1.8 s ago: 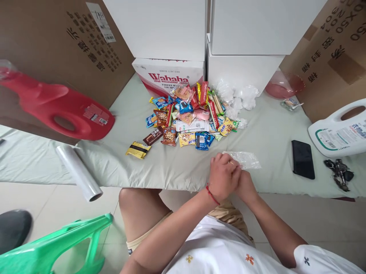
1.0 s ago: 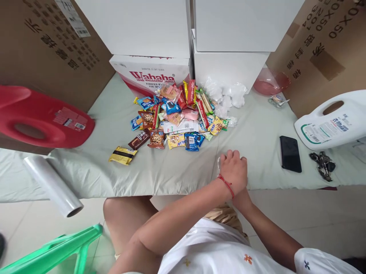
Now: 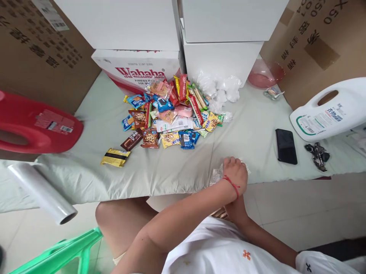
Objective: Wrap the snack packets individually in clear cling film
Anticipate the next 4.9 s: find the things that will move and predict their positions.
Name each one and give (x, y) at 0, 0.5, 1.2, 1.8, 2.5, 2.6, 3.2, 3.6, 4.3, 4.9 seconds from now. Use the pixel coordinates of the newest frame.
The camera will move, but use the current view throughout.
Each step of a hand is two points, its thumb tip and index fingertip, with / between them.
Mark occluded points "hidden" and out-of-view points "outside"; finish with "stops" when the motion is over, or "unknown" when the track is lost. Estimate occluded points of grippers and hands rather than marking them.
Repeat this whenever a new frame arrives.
clear cling film sheet: (218, 176) (210, 170) (197, 177) (193, 176) (198, 172) (197, 174) (187, 165) (191, 163) (191, 167) (197, 161)
left hand: (241, 177)/(242, 172) (200, 149)/(194, 152) (191, 172)/(193, 174) (170, 168)/(165, 167) (178, 157)/(180, 162) (170, 157)/(170, 163) (151, 160)/(145, 162) (176, 168)/(180, 174) (161, 187)/(159, 190) (173, 179)/(171, 185)
right hand: (219, 190)/(221, 196) (220, 201)/(219, 206) (196, 177)/(194, 173) (207, 159)/(208, 164) (210, 158)/(210, 163) (213, 158)/(213, 163) (215, 145)/(217, 149) (213, 149)/(214, 152) (218, 143)/(221, 146) (220, 163)/(228, 152)

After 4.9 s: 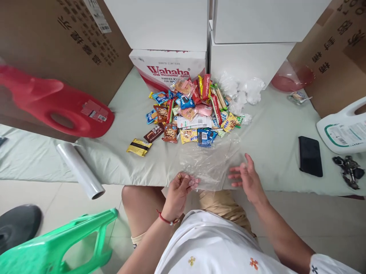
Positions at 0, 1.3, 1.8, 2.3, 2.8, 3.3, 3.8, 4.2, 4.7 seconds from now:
clear cling film sheet: (213, 160) (226, 176) (222, 174) (223, 181) (205, 171) (202, 169) stops
blue snack packet: (205, 137) (205, 137) (205, 137) (205, 137) (204, 140) (218, 141) (209, 134) (206, 133) (216, 159)
left hand: (191, 174)/(188, 180) (202, 174)/(205, 162) (200, 187)/(205, 181) (206, 182)/(204, 167) (181, 159)/(180, 149) (179, 161)/(178, 150) (179, 163)/(177, 152) unknown
right hand: (237, 164)/(244, 154) (263, 181)/(258, 169) unknown

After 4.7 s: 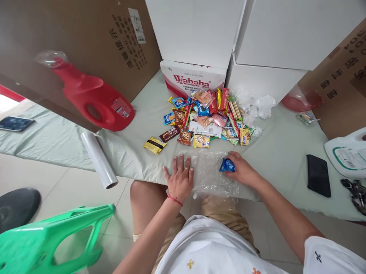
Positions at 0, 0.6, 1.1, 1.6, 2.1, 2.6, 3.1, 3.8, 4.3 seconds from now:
clear cling film sheet: (214, 175) (227, 169) (223, 179) (223, 179) (223, 179) (225, 177) (229, 177) (225, 182) (231, 176)
blue snack packet: (227, 165) (256, 138) (221, 164) (218, 163) (217, 166) (221, 166) (221, 166) (217, 168) (217, 165)
left hand: (191, 170)/(190, 159) (203, 157)/(203, 149) (201, 163)/(199, 151) (201, 163)/(198, 152) (200, 164)/(198, 151) (192, 159)/(187, 148) (215, 160)/(220, 138) (204, 176)/(207, 178) (218, 183)/(222, 171)
right hand: (229, 172)/(226, 162) (251, 146)/(251, 135) (223, 173)/(217, 156) (217, 170)/(218, 154) (221, 173)/(215, 159) (221, 150)/(219, 141) (223, 152)/(221, 154) (225, 169)/(221, 171) (222, 172)/(223, 176)

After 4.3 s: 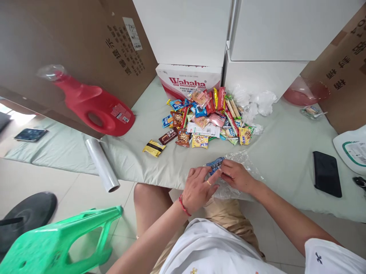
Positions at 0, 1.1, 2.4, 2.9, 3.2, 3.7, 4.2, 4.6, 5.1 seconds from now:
clear cling film sheet: (230, 177) (225, 173) (218, 170) (219, 165) (221, 164) (219, 161) (213, 166) stops
blue snack packet: (214, 165) (217, 166) (212, 165) (212, 165) (212, 165) (212, 165) (209, 166) stops
left hand: (216, 184)/(219, 171) (212, 181)/(220, 178) (199, 169)/(205, 176) (196, 166)/(197, 168) (197, 166)/(198, 167) (197, 167)/(195, 162) (196, 169)/(194, 168) (204, 167)/(201, 170) (202, 170)/(198, 173)
right hand: (220, 172)/(221, 177) (233, 190)/(226, 176) (217, 160)/(216, 162) (230, 161)/(231, 159) (243, 167)/(243, 169) (238, 149)/(234, 147) (212, 164)/(210, 158) (214, 163)/(211, 159) (213, 164)/(207, 161)

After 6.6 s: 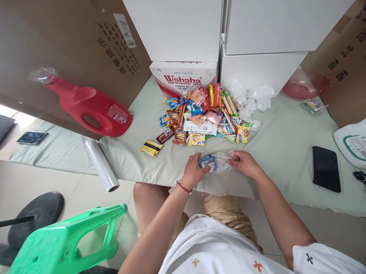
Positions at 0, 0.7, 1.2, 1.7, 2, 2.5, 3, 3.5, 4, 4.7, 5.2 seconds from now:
clear cling film sheet: (216, 162) (207, 164) (199, 172) (201, 178) (209, 186) (214, 166) (226, 160) (222, 161) (222, 159) (230, 163) (260, 155)
blue snack packet: (208, 163) (204, 162) (199, 165) (201, 176) (207, 183) (215, 166) (227, 160) (223, 162) (223, 159) (230, 163) (260, 155)
left hand: (209, 167)/(203, 154) (208, 166)/(200, 162) (202, 173)/(198, 161) (200, 179)/(202, 167) (206, 190)/(205, 161) (214, 161)/(213, 165) (224, 151)/(220, 150) (222, 150)/(212, 145) (199, 145)/(201, 147) (233, 154)/(231, 147) (231, 142)/(232, 144)
right hand: (226, 162)/(228, 160) (210, 170)/(204, 171) (204, 179)/(192, 174) (207, 184)/(197, 181) (215, 182)/(207, 177) (220, 167)/(212, 165) (228, 159)/(222, 152) (218, 168)/(217, 151) (223, 164)/(224, 152) (229, 167)/(234, 152) (263, 153)/(266, 150)

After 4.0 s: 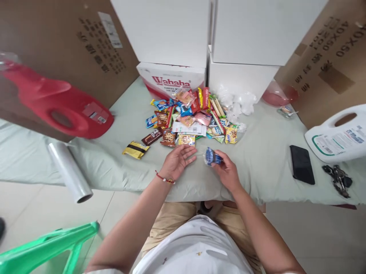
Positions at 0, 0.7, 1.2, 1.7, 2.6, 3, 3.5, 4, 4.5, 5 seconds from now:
clear cling film sheet: (211, 157) (219, 160) (246, 152) (278, 110) stops
blue snack packet: (212, 157) (219, 160) (246, 153) (278, 111) stops
crumpled wad of cling film: (233, 115) (233, 115) (233, 115) (233, 115) (219, 143) (230, 143) (220, 140) (236, 146) (229, 146) (220, 149)
left hand: (187, 144)/(189, 146) (222, 151)/(220, 146) (219, 140)/(220, 143) (220, 149)/(210, 148) (217, 137)/(215, 141) (216, 137)/(215, 142) (217, 139)/(214, 144) (214, 144)/(210, 148) (218, 143)/(215, 145) (212, 139)/(214, 144)
right hand: (212, 163)/(212, 151) (218, 165)/(223, 150) (249, 151)/(252, 149) (255, 113)/(256, 116) (220, 140)/(220, 143) (228, 138)/(230, 142) (218, 143)/(219, 141) (244, 144)/(245, 146) (238, 144)/(239, 147) (228, 149)/(225, 146)

